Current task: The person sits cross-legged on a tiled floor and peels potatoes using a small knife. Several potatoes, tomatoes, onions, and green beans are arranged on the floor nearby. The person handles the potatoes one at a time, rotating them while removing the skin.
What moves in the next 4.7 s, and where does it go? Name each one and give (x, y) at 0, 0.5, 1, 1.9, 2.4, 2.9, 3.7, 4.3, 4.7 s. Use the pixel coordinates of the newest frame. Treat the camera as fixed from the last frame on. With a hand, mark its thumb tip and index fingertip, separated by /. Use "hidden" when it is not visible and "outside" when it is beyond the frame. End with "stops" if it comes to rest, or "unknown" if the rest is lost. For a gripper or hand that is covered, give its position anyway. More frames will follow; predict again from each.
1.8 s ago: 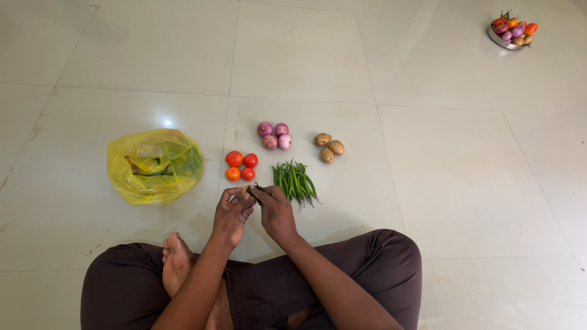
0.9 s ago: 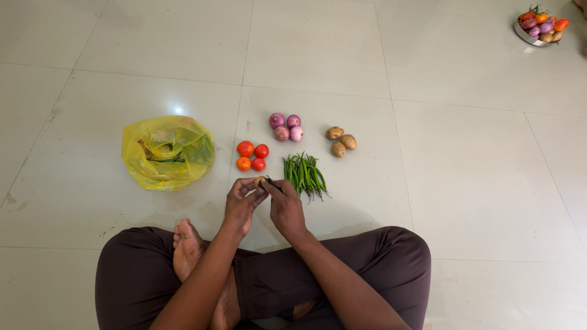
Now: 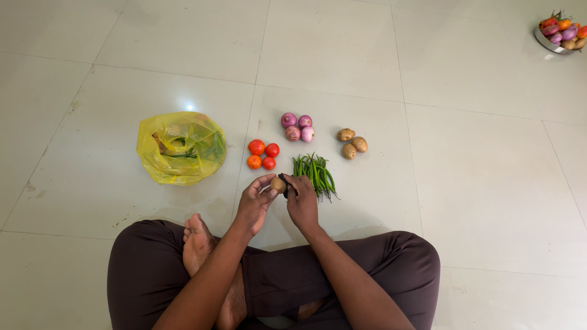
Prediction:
right hand: (291, 187)/(284, 174) (290, 188)/(283, 174) (292, 187)/(284, 172) (289, 191)/(282, 176) (287, 192)/(282, 176) (288, 194)/(282, 178) (294, 185)/(285, 172) (299, 181)/(299, 167) (293, 181)/(293, 173)

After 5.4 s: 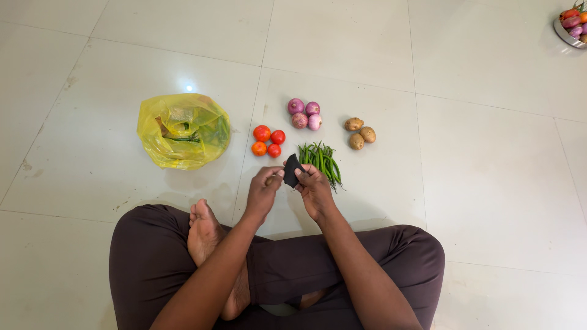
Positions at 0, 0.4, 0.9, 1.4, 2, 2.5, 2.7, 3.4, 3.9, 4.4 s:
small round brown potato: (271, 180) (276, 179) (280, 177) (282, 177) (286, 178) (284, 180) (288, 183) (284, 178) (284, 174) (277, 174)
left hand: (283, 173)/(284, 171) (274, 177)/(282, 168) (287, 187)/(284, 165) (285, 188)/(283, 167) (286, 187)/(284, 169) (285, 182)/(285, 171) (288, 187)/(288, 172) (284, 181)/(283, 170) (281, 180)/(282, 168) (274, 176)/(272, 172)
right hand: (298, 169)/(297, 168) (301, 169)/(300, 160) (293, 185)/(282, 174) (293, 185)/(282, 174) (301, 179)/(290, 165) (299, 184)/(289, 171) (300, 180)/(289, 168) (298, 181)/(288, 169) (298, 182)/(290, 165) (290, 186)/(281, 171)

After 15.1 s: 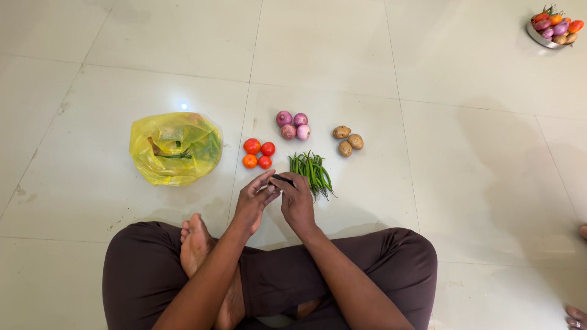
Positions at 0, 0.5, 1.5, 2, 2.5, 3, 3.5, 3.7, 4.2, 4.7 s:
small round brown potato: (275, 184) (276, 185) (265, 178) (310, 158) (333, 132) (335, 136) (337, 141) stops
small black cloth scrubber: (283, 179) (284, 176) (277, 180) (370, 142) (395, 138) (393, 139) (369, 149) (339, 181) (271, 255) (273, 224)
left hand: (274, 188)/(274, 172) (275, 196)/(272, 172) (267, 188)/(263, 170) (317, 168)/(309, 150) (331, 146)/(334, 113) (356, 150)/(359, 121) (302, 145)/(299, 121) (225, 162)/(218, 147) (178, 168)/(174, 162) (190, 147)/(190, 132)
right hand: (286, 191)/(274, 178) (288, 185)/(280, 173) (279, 193)/(273, 176) (371, 144)/(373, 131) (399, 138)/(401, 126) (398, 139)/(400, 128) (373, 148)/(370, 138) (309, 190)/(301, 185) (274, 260)/(269, 259) (275, 220)/(269, 217)

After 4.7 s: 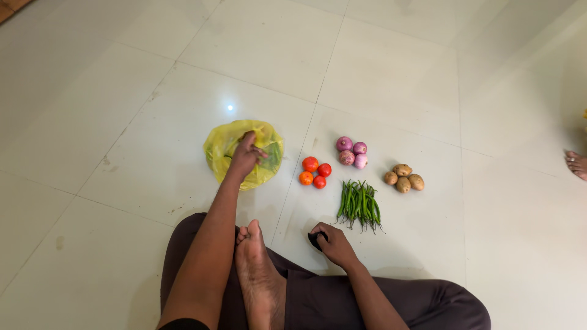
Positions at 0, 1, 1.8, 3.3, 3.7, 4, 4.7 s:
small black cloth scrubber: (316, 240) (318, 224) (364, 198) (346, 195) (354, 193) (344, 194) (346, 191)
left hand: (256, 150)/(259, 137) (242, 147)/(238, 141) (332, 194)/(337, 185) (337, 199)/(337, 186) (341, 210)/(344, 187) (333, 193)/(334, 182) (339, 202)/(339, 185)
right hand: (320, 237)/(314, 233) (320, 220)/(316, 218) (366, 200)/(365, 188) (350, 208)/(344, 194) (357, 201)/(352, 186) (346, 209)/(340, 192) (350, 206)/(345, 190)

